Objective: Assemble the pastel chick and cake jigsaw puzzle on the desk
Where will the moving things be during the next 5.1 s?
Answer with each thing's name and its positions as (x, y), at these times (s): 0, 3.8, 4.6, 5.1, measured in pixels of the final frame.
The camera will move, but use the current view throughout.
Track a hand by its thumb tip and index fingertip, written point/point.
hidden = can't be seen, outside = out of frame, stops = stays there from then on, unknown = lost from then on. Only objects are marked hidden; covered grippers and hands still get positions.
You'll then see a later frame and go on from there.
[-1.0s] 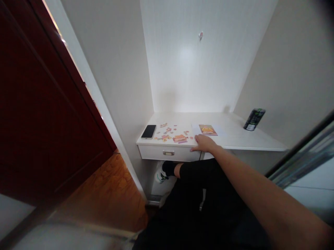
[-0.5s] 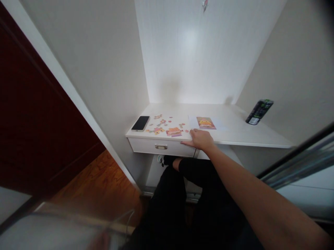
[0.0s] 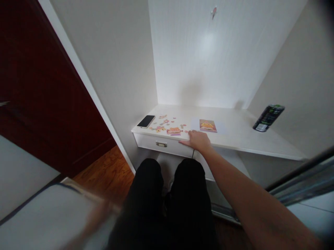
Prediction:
right hand: (180, 141)/(190, 136) (164, 123)/(163, 123) (164, 125)/(163, 127) (162, 127)/(160, 128)

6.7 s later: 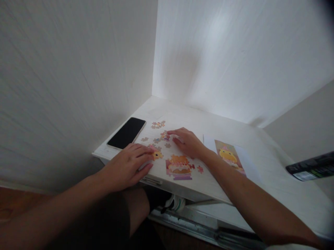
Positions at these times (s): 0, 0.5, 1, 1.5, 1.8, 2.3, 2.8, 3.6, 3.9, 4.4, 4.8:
left hand: (149, 166)/(155, 161) (150, 165)/(156, 160) (150, 166)/(156, 159) (138, 157)/(149, 147) (136, 157)/(146, 151) (138, 160)/(145, 158) (137, 159)/(145, 154) (161, 160)/(168, 156) (164, 159)/(168, 157) (166, 161)/(170, 161) (165, 161)/(169, 161)
right hand: (176, 139)/(167, 134) (173, 140)/(165, 136) (175, 139)/(167, 138) (174, 140)/(169, 139) (174, 140)/(170, 136) (175, 138)/(171, 135) (173, 140)/(171, 136) (170, 156)/(166, 146) (171, 155)/(166, 146) (172, 146)/(170, 141) (171, 147)/(169, 144)

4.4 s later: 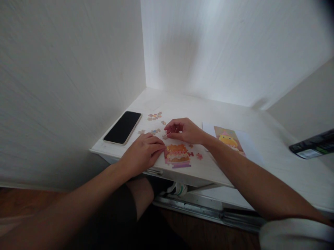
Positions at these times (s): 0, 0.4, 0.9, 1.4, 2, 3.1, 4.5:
left hand: (163, 151)/(167, 151) (162, 151)/(167, 151) (163, 150)/(166, 150) (162, 150)/(166, 147) (165, 169)/(171, 158) (163, 183)/(174, 164) (163, 185)/(174, 164)
right hand: (168, 136)/(166, 131) (167, 138)/(165, 134) (168, 136)/(166, 134) (167, 144)/(163, 140) (175, 127)/(171, 126) (192, 146)/(185, 142) (181, 140)/(179, 138)

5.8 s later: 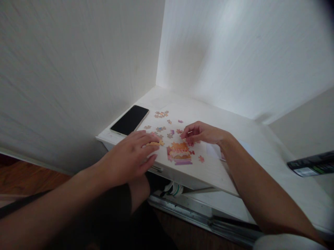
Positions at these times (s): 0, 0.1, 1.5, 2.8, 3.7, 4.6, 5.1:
grey-beige puzzle piece: (170, 136) (170, 136) (170, 136) (166, 139) stops
left hand: (153, 158)/(160, 151) (151, 154)/(157, 146) (144, 153)/(150, 145) (147, 159)/(153, 148) (147, 161)/(153, 148) (134, 146)/(141, 140) (138, 144)/(141, 140)
right hand: (187, 142)/(183, 140) (186, 142)/(184, 140) (174, 131)/(172, 131) (169, 138)/(165, 139) (166, 142)/(162, 140) (180, 122)/(179, 118) (185, 119)/(183, 114)

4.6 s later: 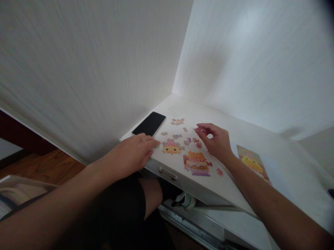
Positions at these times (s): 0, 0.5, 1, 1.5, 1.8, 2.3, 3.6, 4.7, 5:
left hand: (154, 151)/(161, 146) (158, 149)/(159, 145) (159, 148)/(159, 148) (158, 149)/(160, 147) (159, 149)/(161, 146) (162, 153)/(164, 150) (160, 147)/(163, 145) (182, 122)/(180, 119) (182, 121)/(180, 118)
right hand: (199, 131)/(197, 126) (204, 128)/(202, 123) (200, 136)/(197, 132) (202, 141)/(199, 136) (203, 140)/(201, 135) (196, 148)/(192, 142) (208, 127)/(206, 125) (216, 119)/(213, 116) (216, 119)/(213, 116)

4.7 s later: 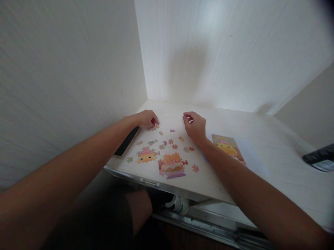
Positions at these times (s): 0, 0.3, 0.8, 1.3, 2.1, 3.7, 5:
pale yellow puzzle piece: hidden hidden (152, 124) (162, 146) (151, 156) hidden hidden
left hand: (157, 127)/(156, 124) (157, 126)/(156, 123) (157, 124)/(157, 119) (161, 146)/(163, 142) (160, 157)/(162, 157) (142, 152)/(146, 143) (146, 155)/(151, 153)
right hand: (185, 117)/(183, 115) (185, 117)/(182, 115) (185, 118)/(183, 116) (183, 119)/(180, 117) (178, 123)/(175, 121) (179, 124)/(176, 122) (175, 165)/(177, 160)

